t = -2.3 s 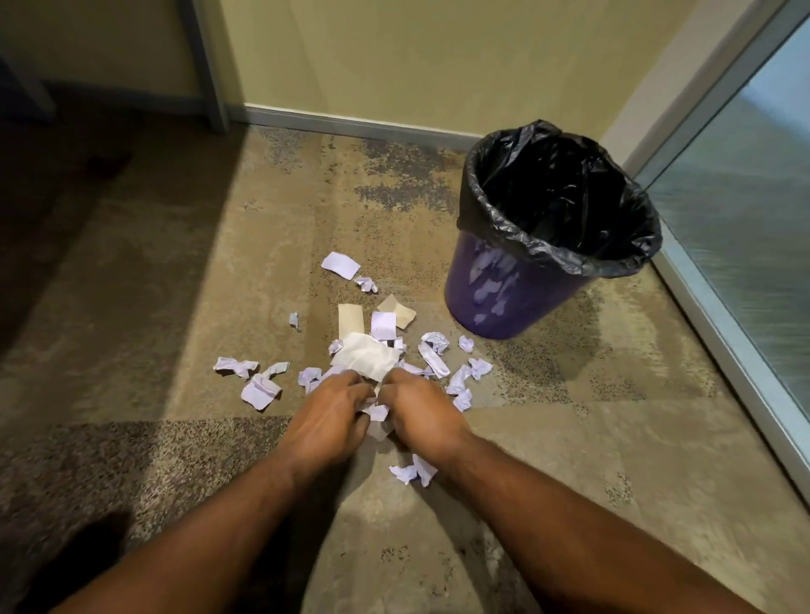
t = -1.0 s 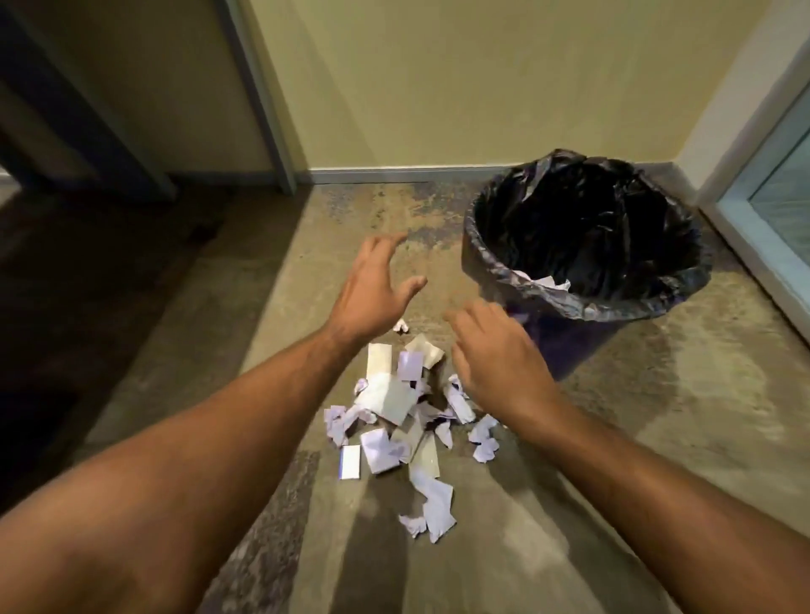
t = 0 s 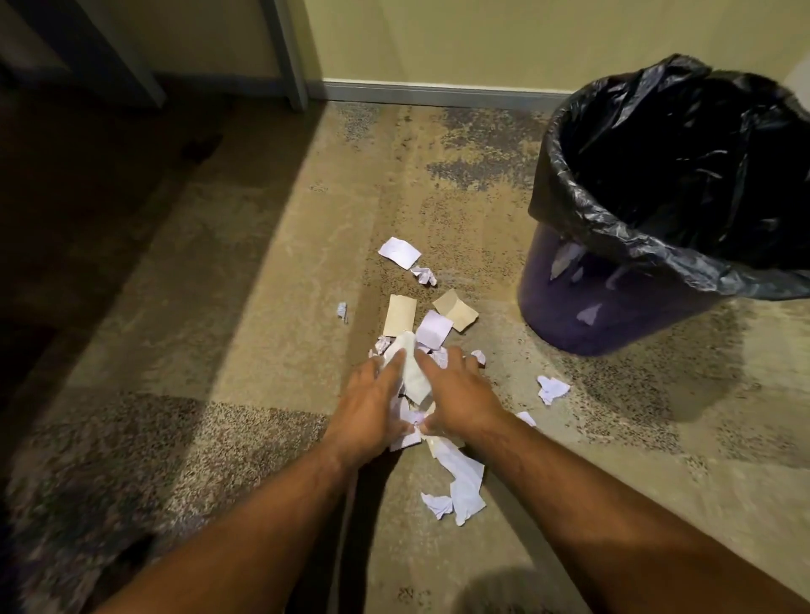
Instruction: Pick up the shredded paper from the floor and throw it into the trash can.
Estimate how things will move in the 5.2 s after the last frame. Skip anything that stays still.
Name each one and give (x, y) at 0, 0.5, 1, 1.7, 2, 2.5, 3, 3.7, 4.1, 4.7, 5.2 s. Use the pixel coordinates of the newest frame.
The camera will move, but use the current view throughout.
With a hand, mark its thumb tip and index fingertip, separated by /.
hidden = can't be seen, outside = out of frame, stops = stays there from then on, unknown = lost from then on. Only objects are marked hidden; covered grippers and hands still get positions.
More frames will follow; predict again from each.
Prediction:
large bunch of crumpled white paper: (410, 377) (420, 379) (614, 97) (675, 219) (675, 219) hidden hidden hidden hidden hidden hidden
white paper scrap with blue stripe: (405, 441) (405, 441) (405, 441) (405, 441) hidden hidden hidden (479, 412) (784, 172) hidden hidden
bunch of white scraps and beige card: (456, 481) (456, 481) (456, 481) (456, 481) (456, 481) (456, 481) (473, 453) (508, 478) (508, 478) (508, 478) (475, 455)
left hand: (413, 425)/(397, 347) (413, 398)/(413, 358) (560, 175)/(561, 107) (667, 155)/(669, 93) (471, 318)/(463, 281) (473, 491)/(408, 395) (467, 501)/(466, 437) (463, 412)/(477, 412) (631, 210)/(655, 190) (600, 238)/(582, 158) (473, 506)/(479, 409)
right hand: (421, 424)/(419, 348) (439, 383)/(420, 362) (624, 161)/(600, 105) (711, 207)/(703, 154) (532, 381)/(530, 344) (494, 487)/(501, 389) (481, 479)/(466, 431) (482, 393)/(466, 376) (695, 197)/(693, 152) (680, 256)/(674, 216) (464, 486)/(489, 410)

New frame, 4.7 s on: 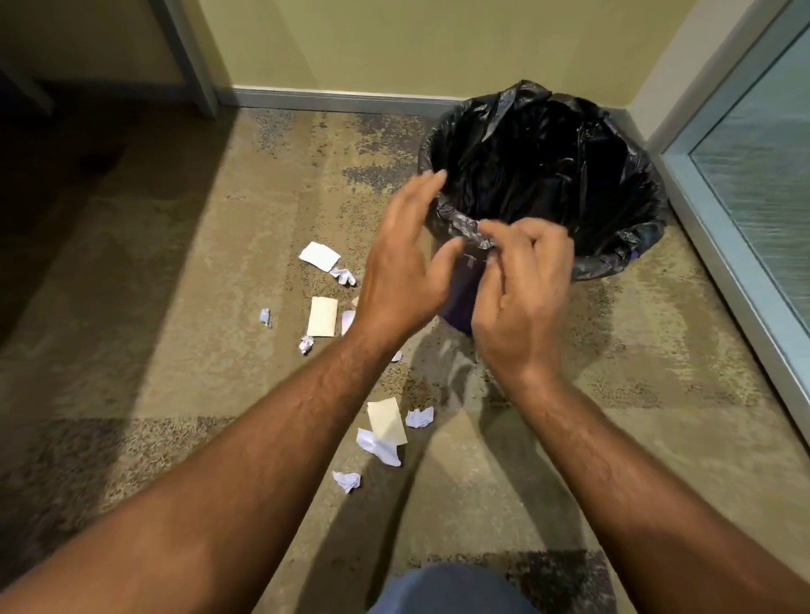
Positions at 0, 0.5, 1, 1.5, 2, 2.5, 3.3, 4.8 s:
bunch of white scraps and beige card: (383, 433) (389, 433) (369, 432) (368, 434) (375, 425) (486, 123) hidden hidden
bunch of tan and lilac paper scraps: (348, 320) (348, 320) (348, 320) (348, 320) (348, 320) (348, 320) (348, 320) (333, 344)
left hand: (455, 240)/(433, 176) (393, 478)/(396, 393) (361, 465)/(369, 442) (364, 456)/(366, 447) (365, 427)/(366, 434) (471, 153)/(469, 159) (318, 286)/(290, 264) (320, 350)/(323, 338)
right hand: (504, 253)/(497, 222) (383, 461)/(404, 393) (379, 456)/(364, 412) (382, 444)/(370, 417) (385, 429)/(377, 434) (514, 165)/(495, 150) (396, 304)/(389, 271) (356, 349)/(353, 335)

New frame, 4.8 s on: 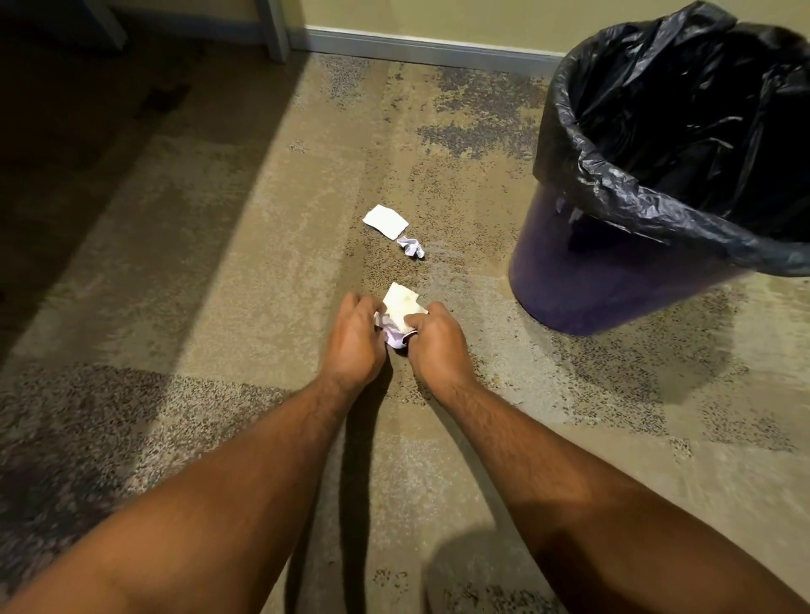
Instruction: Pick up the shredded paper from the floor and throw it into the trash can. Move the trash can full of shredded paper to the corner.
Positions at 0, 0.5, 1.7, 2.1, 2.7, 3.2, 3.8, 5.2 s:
bunch of tan and lilac paper scraps: (400, 322) (446, 328) hidden hidden hidden hidden hidden hidden
cream rectangular paper piece: (397, 299) (400, 304) hidden (393, 308) (393, 308) (393, 308) (395, 318) hidden
white paper piece with crumpled scrap: (390, 225) (390, 225) (390, 225) (390, 225) (390, 225) (369, 220) (427, 293) (777, 117)
left hand: (380, 327)/(385, 313) (381, 338)/(393, 337) (477, 151)/(480, 128) (399, 339)/(342, 278) (384, 375)/(337, 294) (382, 375)/(336, 292) (398, 351)/(346, 301) (708, 78)/outside
right hand: (421, 331)/(418, 314) (458, 344)/(448, 317) (616, 146)/(601, 109) (458, 310)/(452, 268) (391, 251)/(425, 226) (376, 235)/(391, 215) (448, 297)/(440, 289) (753, 141)/(799, 84)

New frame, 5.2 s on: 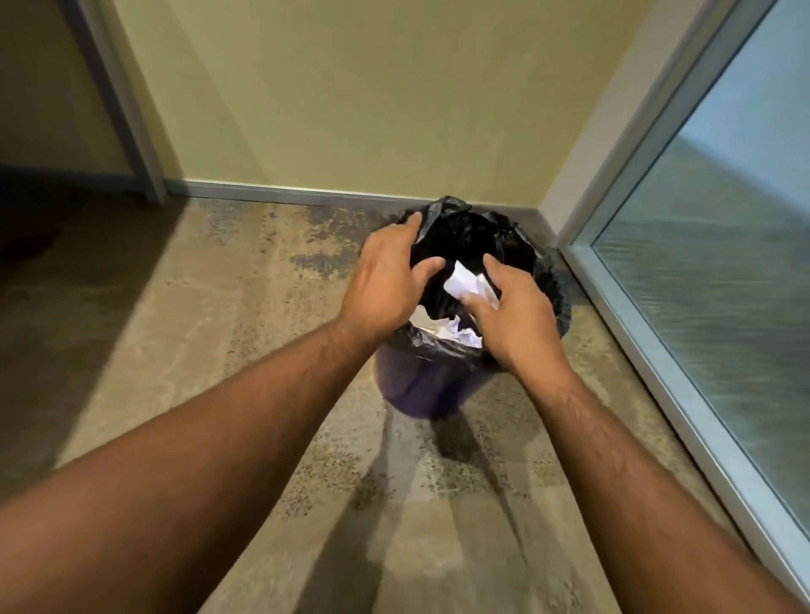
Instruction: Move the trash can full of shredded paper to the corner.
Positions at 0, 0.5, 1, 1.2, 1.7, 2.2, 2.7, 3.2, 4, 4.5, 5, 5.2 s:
purple trash can with black liner: (458, 310) (456, 304) (433, 423) (460, 504) hidden hidden hidden hidden (687, 5) (574, 135) (547, 157) (545, 163)
left hand: (437, 259)/(414, 213) (378, 295)/(373, 286) (268, 433)/(282, 415) (232, 562)/(227, 523) unknown
right hand: (470, 292)/(488, 258) (545, 340)/(566, 300) (562, 498)/(576, 423) outside/(647, 494) unknown

